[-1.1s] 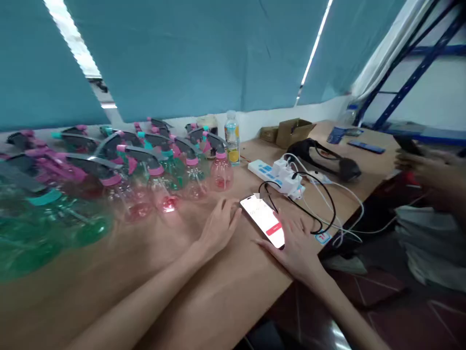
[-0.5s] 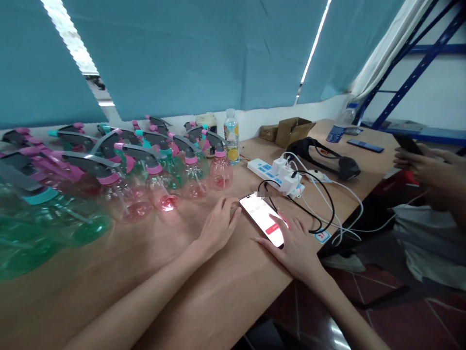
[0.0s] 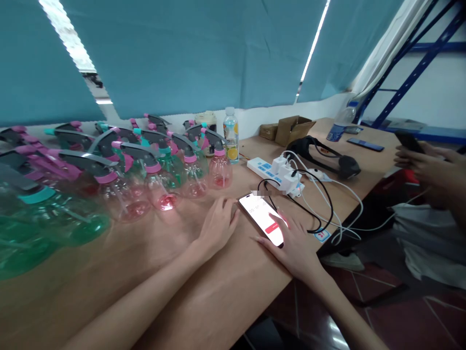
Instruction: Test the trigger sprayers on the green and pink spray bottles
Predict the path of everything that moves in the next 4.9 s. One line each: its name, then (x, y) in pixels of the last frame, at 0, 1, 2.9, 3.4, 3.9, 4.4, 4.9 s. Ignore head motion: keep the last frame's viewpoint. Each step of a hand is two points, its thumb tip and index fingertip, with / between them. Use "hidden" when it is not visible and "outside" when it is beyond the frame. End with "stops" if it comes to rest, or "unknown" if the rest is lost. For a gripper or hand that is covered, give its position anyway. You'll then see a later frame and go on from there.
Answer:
right hand: (259, 239)/(270, 215) (259, 238)/(269, 215) outside/(94, 332) outside outside outside outside/(44, 298)

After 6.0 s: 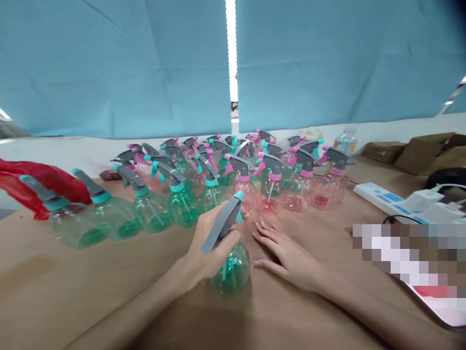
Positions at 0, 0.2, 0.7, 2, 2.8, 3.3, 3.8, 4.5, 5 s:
left hand: (234, 232)/(237, 230) (236, 232)/(239, 231) (244, 224)/(251, 209) (237, 231)/(245, 226) (245, 228)/(248, 215) (244, 227)/(249, 214) (244, 227)/(247, 216) (239, 235)/(242, 221) (240, 233)/(246, 210)

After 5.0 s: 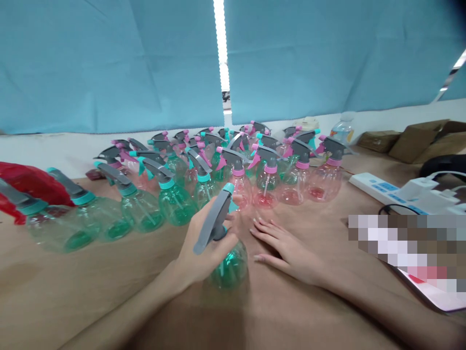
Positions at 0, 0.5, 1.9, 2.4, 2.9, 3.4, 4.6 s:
left hand: (233, 231)/(239, 206) (236, 227)/(240, 203) (237, 226)/(237, 216) (233, 230)/(236, 221) (240, 222)/(239, 209) (241, 221)/(240, 203) (232, 228)/(237, 220)

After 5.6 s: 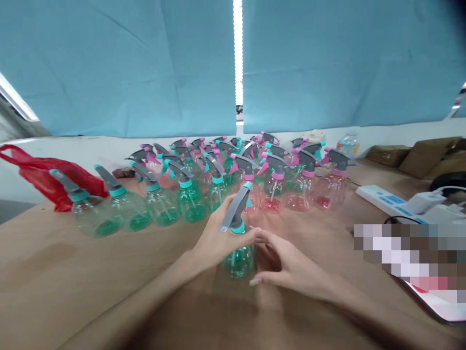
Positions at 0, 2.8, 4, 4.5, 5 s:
green spray bottle with grey and teal trigger: (238, 244) (52, 228) (54, 216) stops
green spray bottle with grey and teal trigger: (92, 212) (66, 247) (250, 255) (255, 247) (252, 248)
left hand: (257, 227)/(248, 195) (39, 214)/(35, 207) (270, 222)/(259, 205) (257, 217)/(263, 198) (260, 221)/(263, 206)
right hand: (253, 283)/(244, 233) (61, 235)/(74, 220) (227, 259)/(234, 225) (267, 229)/(259, 218) (261, 247)/(256, 225)

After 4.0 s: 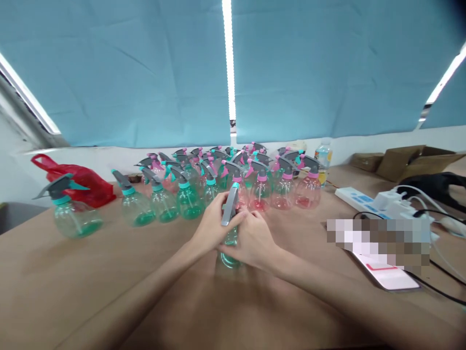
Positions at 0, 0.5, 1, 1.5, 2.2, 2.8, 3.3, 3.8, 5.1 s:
green spray bottle with grey and teal trigger: (231, 236) (236, 227) (232, 228) (231, 227) (230, 225) (233, 222) (232, 223) stops
right hand: (214, 242)/(221, 217) (250, 222)/(245, 214) (246, 238)/(244, 222) stops

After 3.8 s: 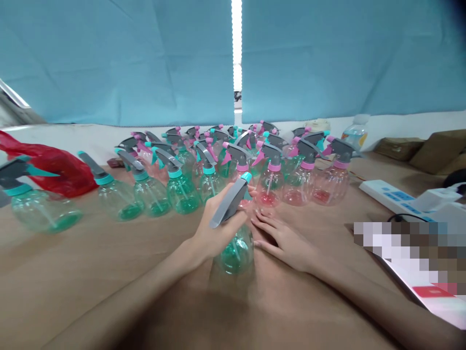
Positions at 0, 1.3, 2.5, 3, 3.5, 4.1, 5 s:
left hand: (245, 214)/(252, 197) (243, 216)/(253, 202) (253, 223)/(265, 195) (249, 223)/(260, 201) (245, 223)/(260, 198) (245, 223)/(254, 211) (243, 223)/(250, 207)

